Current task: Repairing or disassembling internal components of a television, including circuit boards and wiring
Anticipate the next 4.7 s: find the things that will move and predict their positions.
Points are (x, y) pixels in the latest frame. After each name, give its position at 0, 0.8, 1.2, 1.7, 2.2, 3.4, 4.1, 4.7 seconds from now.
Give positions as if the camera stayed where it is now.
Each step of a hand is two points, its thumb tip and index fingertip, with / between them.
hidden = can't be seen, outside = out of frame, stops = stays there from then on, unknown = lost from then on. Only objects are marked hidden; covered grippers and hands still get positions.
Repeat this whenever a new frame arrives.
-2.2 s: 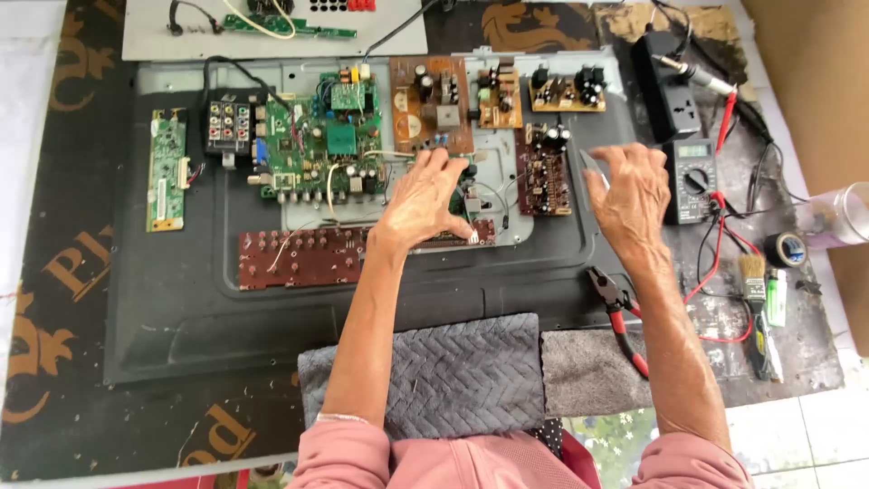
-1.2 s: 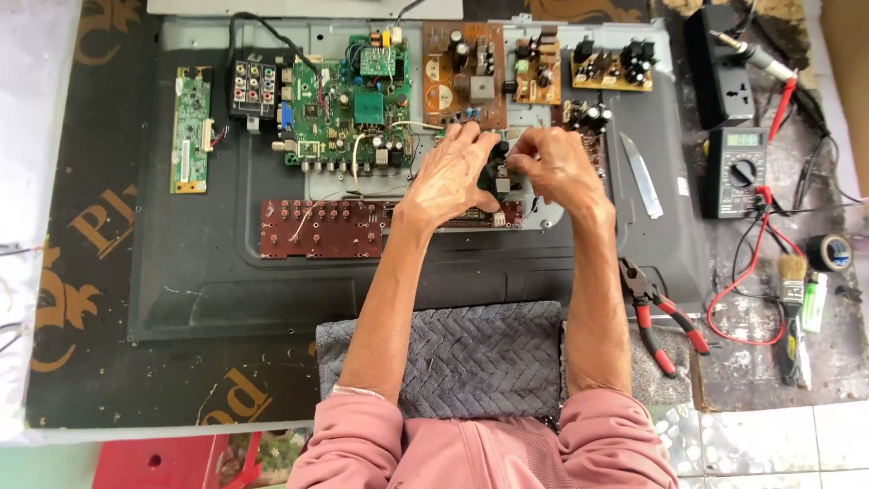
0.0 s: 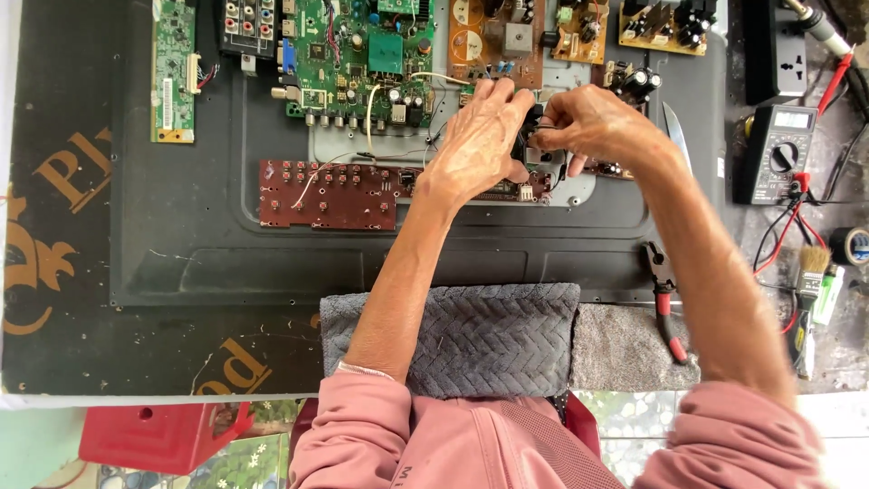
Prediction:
silver utility knife blade: (678, 141) (678, 141) (678, 141) (678, 141) hidden (667, 119) hidden hidden
right hand: (536, 143)/(546, 144) (538, 144)/(545, 137) (541, 145)/(541, 140) (549, 144)/(542, 137) (603, 126)/(598, 123) (684, 149)/(680, 128) (588, 143)/(564, 127) (606, 136)/(586, 135)

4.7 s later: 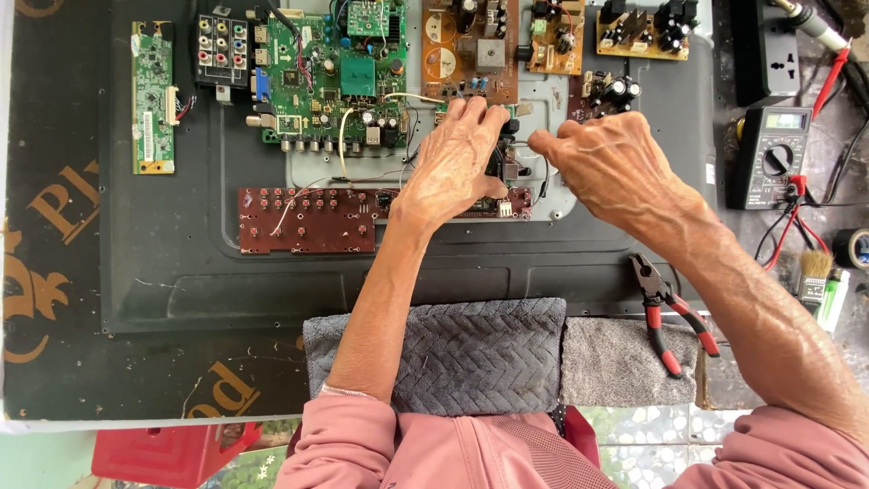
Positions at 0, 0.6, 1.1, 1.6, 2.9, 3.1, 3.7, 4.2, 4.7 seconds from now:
silver utility knife blade: hidden (527, 146) (527, 145) (527, 149) (518, 172) (520, 168) (551, 155) (575, 160) (553, 165)
small green circuit board with black jacks: (496, 153) (497, 154) (496, 153) (497, 152) (468, 149) (468, 149) (484, 135) (477, 136) (468, 140)
left hand: (501, 197)/(503, 131) (503, 190)/(498, 129) (503, 191)/(498, 131) (503, 191)/(499, 130) (456, 91)/(477, 65) (457, 89)/(480, 63) (479, 115)/(473, 110) (486, 136)/(458, 150) (466, 126)/(454, 101)
right hand: (577, 149)/(557, 148) (540, 156)/(528, 124) (539, 155)/(524, 138) (529, 158)/(524, 141) (527, 160)/(516, 150) (531, 157)/(518, 149) (537, 151)/(526, 131) (535, 153)/(530, 134) (536, 158)/(524, 141)

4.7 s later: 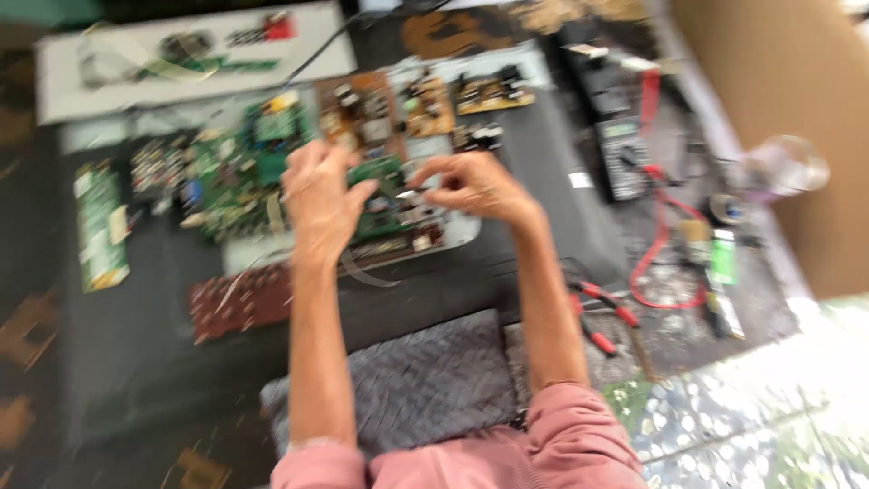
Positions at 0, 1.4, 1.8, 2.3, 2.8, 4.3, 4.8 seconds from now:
left hand: (370, 187)/(354, 171) (404, 166)/(369, 167) (362, 191)/(371, 166) (359, 192)/(371, 166) (364, 192)/(369, 166) stops

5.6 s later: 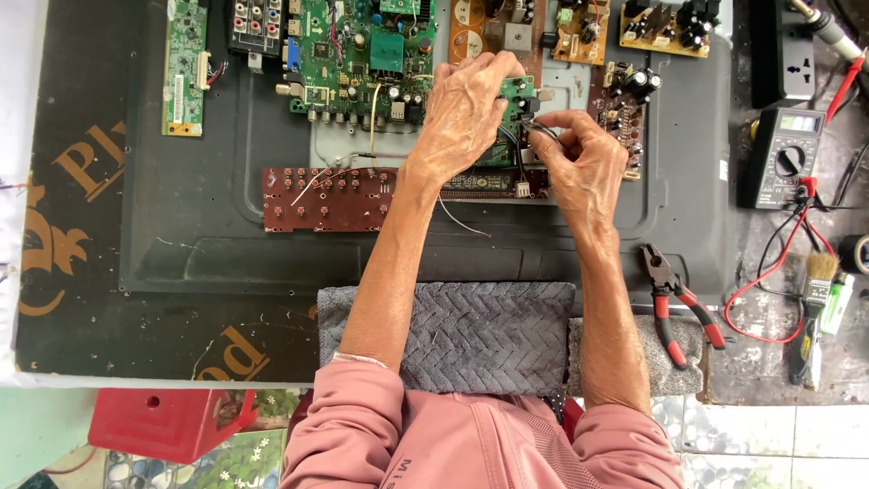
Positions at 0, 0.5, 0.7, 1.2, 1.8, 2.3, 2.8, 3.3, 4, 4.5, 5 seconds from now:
silver utility knife blade: (542, 129) (542, 142) (539, 140) (537, 139) (534, 141) (529, 135) (529, 135) (553, 148) (552, 135) (551, 134) (559, 133)
left hand: (486, 102)/(516, 81) (511, 126)/(519, 81) (496, 139)/(517, 83) (491, 133)/(518, 84) (495, 134)/(518, 85) (497, 132)/(515, 84) (497, 137)/(517, 88) (516, 123)/(525, 89) (507, 125)/(527, 91) (525, 143)/(529, 93) (525, 143)/(529, 93)
right hand: (535, 133)/(538, 126) (548, 143)/(552, 137) (545, 147)/(544, 140) (537, 146)/(543, 135) (536, 151)/(539, 120) (530, 142)/(536, 117) (534, 145)/(538, 115) (563, 164)/(559, 135) (577, 128)/(561, 132) (557, 133)/(563, 133) (573, 134)/(568, 126)

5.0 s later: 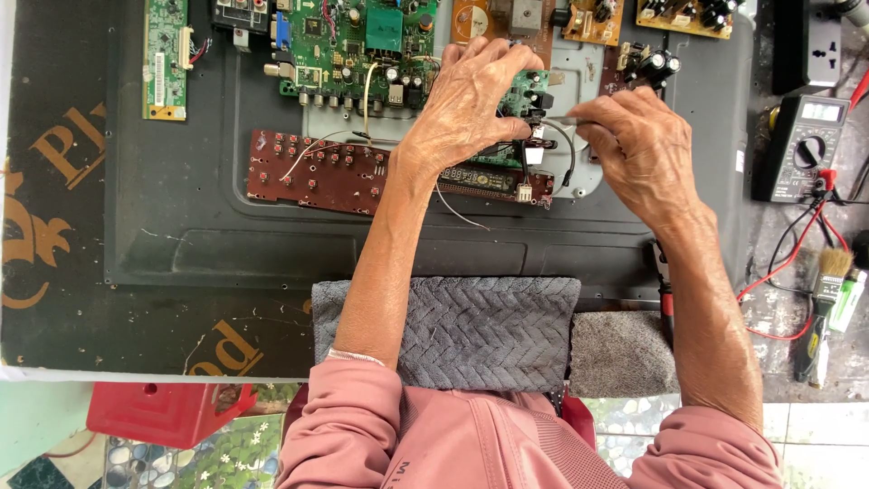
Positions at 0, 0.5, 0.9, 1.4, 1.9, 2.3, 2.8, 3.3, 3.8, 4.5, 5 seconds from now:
silver utility knife blade: (565, 121) (558, 120) (557, 121) (562, 121) (561, 83) (563, 88) (564, 85) (564, 83) (568, 79) (578, 110) (565, 117)
small green circuit board with black jacks: (517, 109) (517, 107) (518, 112) (518, 111) (514, 119) (505, 120) stops
left hand: (528, 132)/(533, 78) (523, 128)/(534, 75) (498, 109)/(534, 74) (503, 107)/(531, 72) (501, 103)/(536, 57) (499, 84)/(530, 53) (509, 57)/(532, 51) (535, 69)/(537, 65) (503, 87)/(521, 74) (517, 93)/(533, 71) (510, 110)/(534, 72)
right hand: (579, 122)/(574, 113) (569, 115)/(566, 119) (571, 118)/(567, 119) (570, 120)/(572, 112) (559, 90)/(562, 82) (540, 96)/(536, 100) (540, 93)/(541, 98) (544, 94)/(539, 97) (585, 89)/(580, 89) (581, 134)/(582, 127) (575, 126)/(577, 125)

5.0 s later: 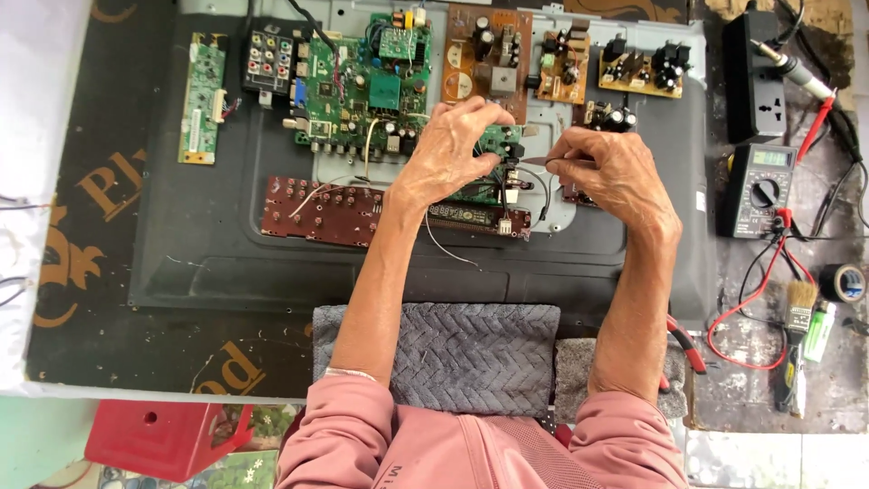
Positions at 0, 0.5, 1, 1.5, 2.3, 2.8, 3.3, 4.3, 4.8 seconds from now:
left hand: (494, 156)/(512, 125) (490, 144)/(504, 126) (494, 144)/(508, 124) (517, 139)/(508, 126) (520, 148)/(509, 125) (524, 142)/(507, 127) (527, 142)/(505, 130) (526, 133)/(505, 123) (528, 132)/(508, 122)

